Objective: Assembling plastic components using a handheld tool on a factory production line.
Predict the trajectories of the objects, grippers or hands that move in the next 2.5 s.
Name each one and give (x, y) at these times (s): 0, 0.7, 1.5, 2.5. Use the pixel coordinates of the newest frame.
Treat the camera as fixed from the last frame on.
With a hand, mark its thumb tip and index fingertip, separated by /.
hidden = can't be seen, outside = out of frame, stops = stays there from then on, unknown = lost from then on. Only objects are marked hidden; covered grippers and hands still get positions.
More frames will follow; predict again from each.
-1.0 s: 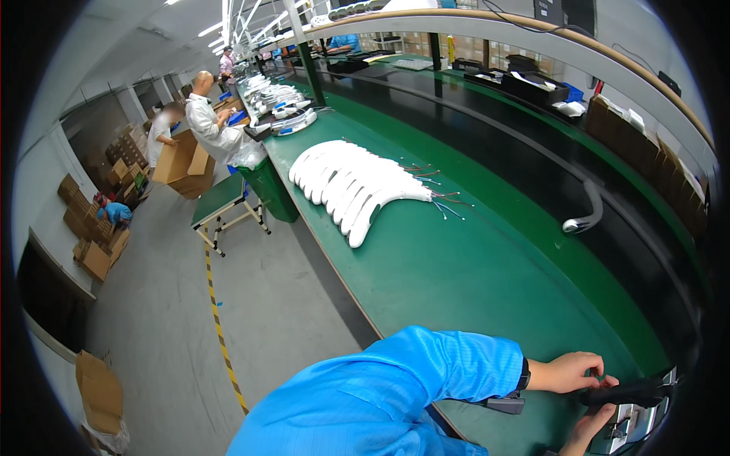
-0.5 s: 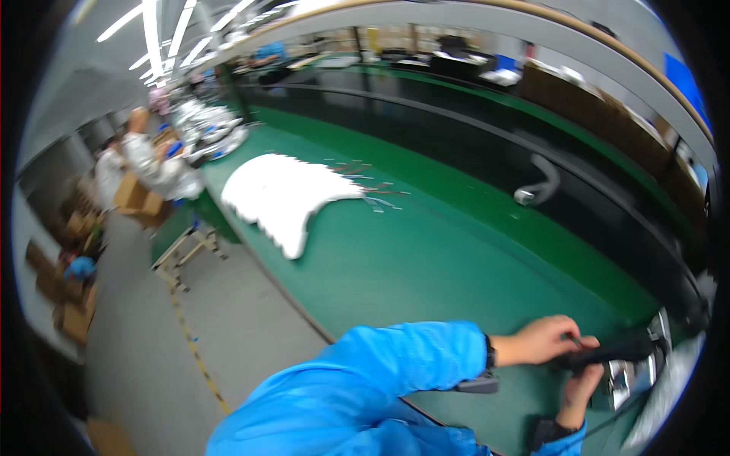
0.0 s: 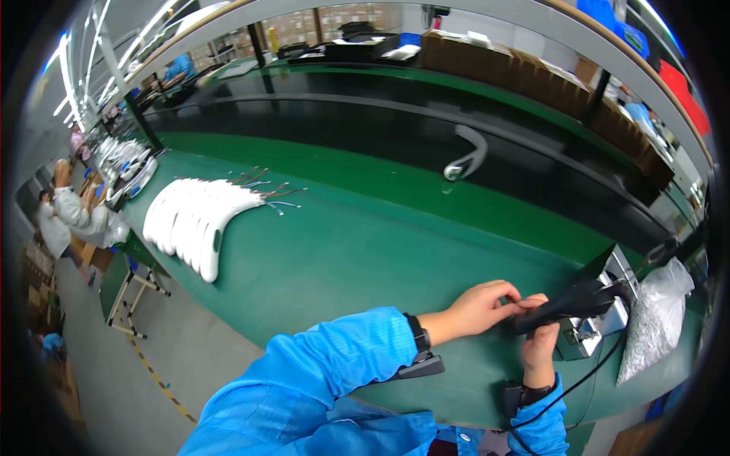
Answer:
black electric screwdriver: (567, 307) (569, 303) (574, 294) (580, 346)
right hand: (547, 333)/(521, 305) (558, 324)/(537, 302) (561, 312)/(548, 292) (564, 371)/(557, 371)

